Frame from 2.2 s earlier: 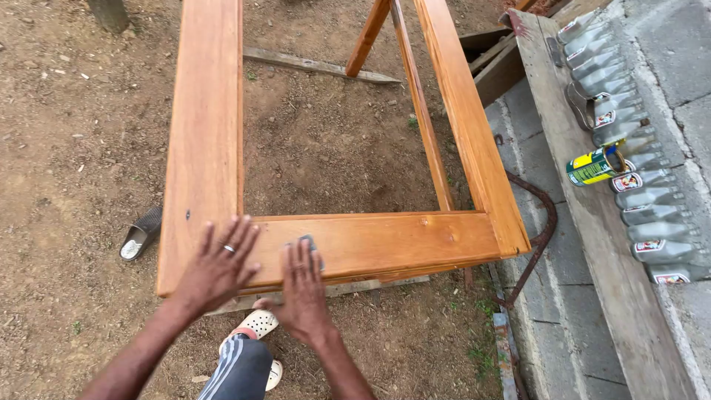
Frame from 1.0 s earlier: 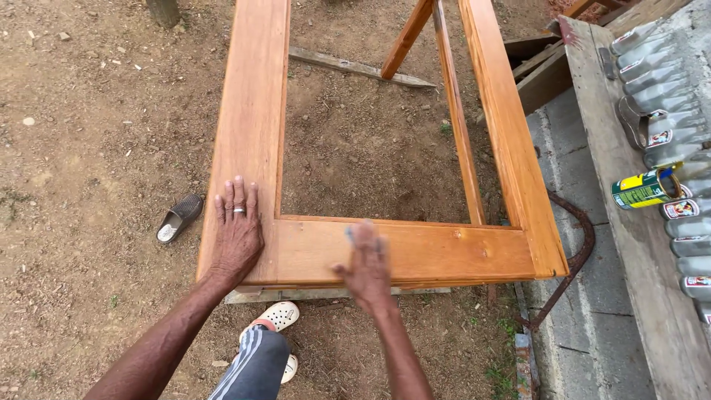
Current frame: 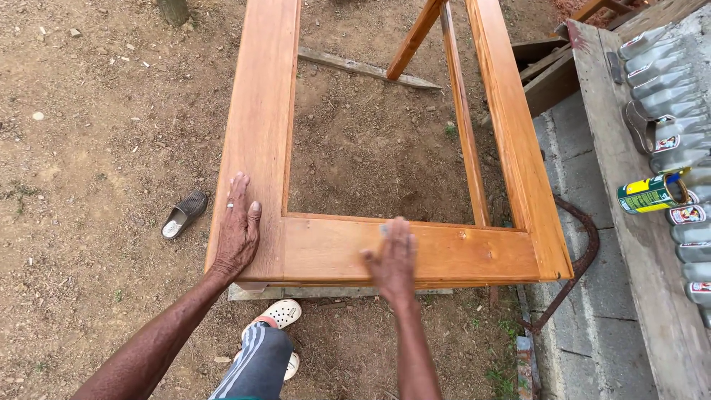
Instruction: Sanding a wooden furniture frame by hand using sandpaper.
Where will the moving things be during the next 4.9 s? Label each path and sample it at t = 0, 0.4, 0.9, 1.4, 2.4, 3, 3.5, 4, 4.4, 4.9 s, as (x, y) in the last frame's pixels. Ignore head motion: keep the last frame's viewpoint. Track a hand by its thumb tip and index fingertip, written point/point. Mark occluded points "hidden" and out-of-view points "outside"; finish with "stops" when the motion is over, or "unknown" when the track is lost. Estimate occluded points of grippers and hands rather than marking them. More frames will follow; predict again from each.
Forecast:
small gray sandpaper piece: (391, 233) (327, 249) (384, 253) (382, 249) (453, 245) (425, 238) (524, 247) (416, 245) (505, 262) (421, 259)
left hand: (257, 203)/(244, 177) (257, 202)/(243, 176) (257, 202)/(245, 176) (263, 203)/(249, 177) (264, 209)/(250, 181) (265, 210)/(250, 179) (266, 222)/(246, 196) (259, 232)/(246, 204) (380, 307)/(374, 293) (268, 243)/(244, 207)
right hand: (363, 249)/(395, 220) (281, 286)/(324, 237) (351, 278)/(383, 242) (344, 273)/(384, 239) (422, 254)/(453, 234) (392, 264)/(427, 228) (496, 252)/(520, 240) (393, 286)/(426, 237) (479, 284)/(508, 257) (403, 311)/(425, 250)

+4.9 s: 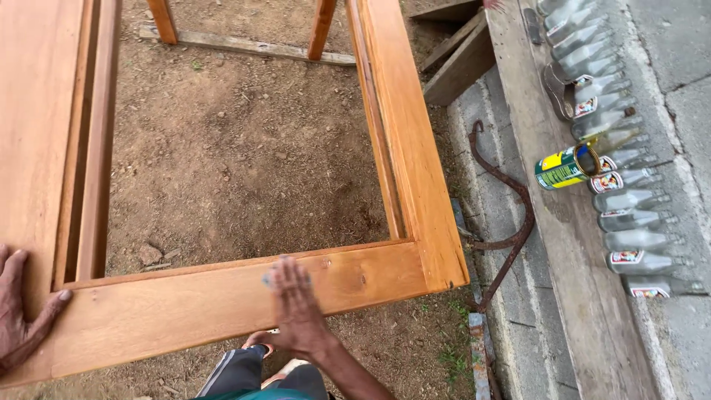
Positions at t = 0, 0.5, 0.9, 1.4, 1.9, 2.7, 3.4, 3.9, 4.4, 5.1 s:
small gray sandpaper piece: (277, 278) (350, 286) (309, 286) (92, 297) (201, 307) (273, 285) (294, 311) (318, 300) (408, 284) (409, 263)
left hand: (65, 289)/(24, 251) (28, 288)/outside (10, 272)/outside (3, 267)/outside outside outside outside unknown
right hand: (253, 343)/(281, 267) (352, 341)/(347, 280) (329, 346)/(308, 283) (124, 363)/(86, 289) (215, 376)/(195, 297) (280, 357)/(270, 281) (289, 394)/(292, 310) (313, 371)/(320, 296) (387, 330)/(409, 277) (387, 313)/(409, 263)

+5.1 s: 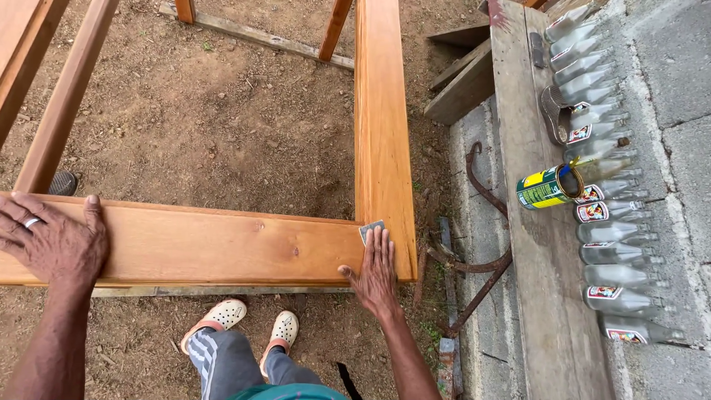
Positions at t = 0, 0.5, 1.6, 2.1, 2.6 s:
small gray sandpaper piece: (372, 233) (372, 251) (374, 252) (403, 233) (400, 221)
left hand: (95, 197)/(10, 194) (91, 198)/(4, 196) (87, 195)/(3, 193) (84, 203)/(23, 209) (82, 200)/(21, 202)
right hand: (340, 277)/(374, 235) (340, 291)/(374, 246) (349, 292)/(377, 246) (375, 265)/(405, 229) (373, 255)/(402, 219)

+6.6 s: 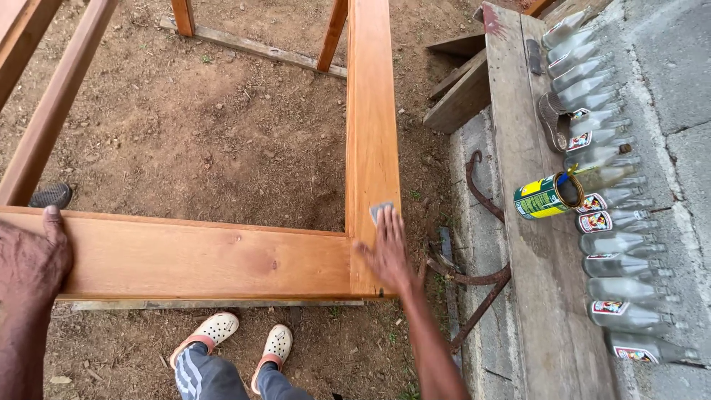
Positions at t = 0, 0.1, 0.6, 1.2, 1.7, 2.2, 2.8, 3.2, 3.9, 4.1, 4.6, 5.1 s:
small gray sandpaper piece: (382, 214) (379, 250) (387, 207) (379, 283) (369, 184) (359, 239) (365, 178) (360, 196) (359, 241) (364, 251) (370, 162) (352, 257)
left hand: (49, 217)/outside (44, 214)/(12, 228) (65, 222)/outside (48, 222)/outside (64, 218)/outside (62, 217)/outside (67, 215)/outside (67, 218)/outside (65, 217)/outside (66, 216)/outside (68, 216)/outside (59, 203)/outside
right hand: (357, 244)/(387, 208) (350, 290)/(383, 244) (358, 224)/(391, 195) (344, 322)/(380, 273) (345, 206)/(373, 173) (335, 276)/(363, 228) (341, 203)/(368, 168) (339, 228)/(365, 186) (339, 276)/(364, 228) (342, 286)/(368, 238) (347, 182)/(374, 154) (318, 293)/(358, 246)

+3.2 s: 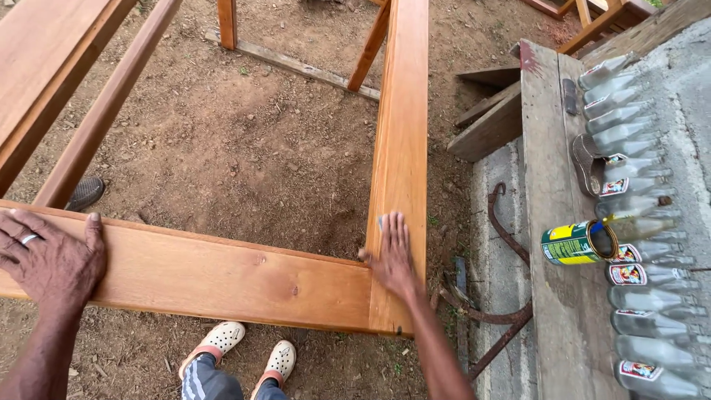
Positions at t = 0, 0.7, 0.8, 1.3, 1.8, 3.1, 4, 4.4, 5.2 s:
small gray sandpaper piece: (387, 223) (382, 269) (386, 280) (398, 188) (374, 286) (385, 287) (422, 251) (409, 257) (403, 232)
left hand: (100, 219)/(18, 214) (98, 218)/(12, 212) (98, 217)/(12, 212) (100, 217)/(14, 213) (93, 203)/(23, 204) (100, 194)/(49, 202) (116, 215)/(42, 207) (127, 230)/(45, 225) (175, 255)/(97, 248)
right hand: (363, 255)/(391, 212) (359, 305)/(386, 256) (361, 315)/(390, 266) (374, 207)/(402, 180) (338, 321)/(380, 274) (342, 310)/(392, 279) (388, 266)/(426, 241) (379, 285)/(413, 247) (377, 261)/(404, 222)

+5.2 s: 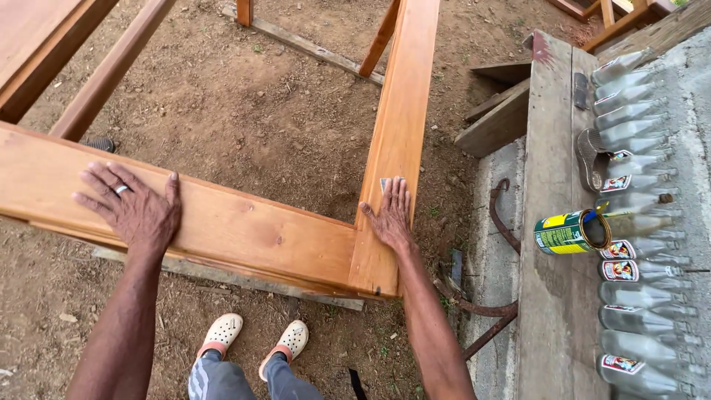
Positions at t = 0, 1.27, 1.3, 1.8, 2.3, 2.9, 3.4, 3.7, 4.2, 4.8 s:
small gray sandpaper piece: (389, 187) (372, 239) (376, 229) (380, 272) (401, 176) (391, 233) (406, 155) (381, 256) (391, 186) (375, 257)
right hand: (362, 209)/(392, 180) (350, 275)/(375, 227) (353, 265)/(377, 219) (357, 311)/(382, 259) (377, 197)/(402, 168) (366, 270)/(394, 226) (383, 174)/(409, 149) (362, 296)/(387, 244) (372, 213)/(394, 177) (356, 300)/(381, 246)

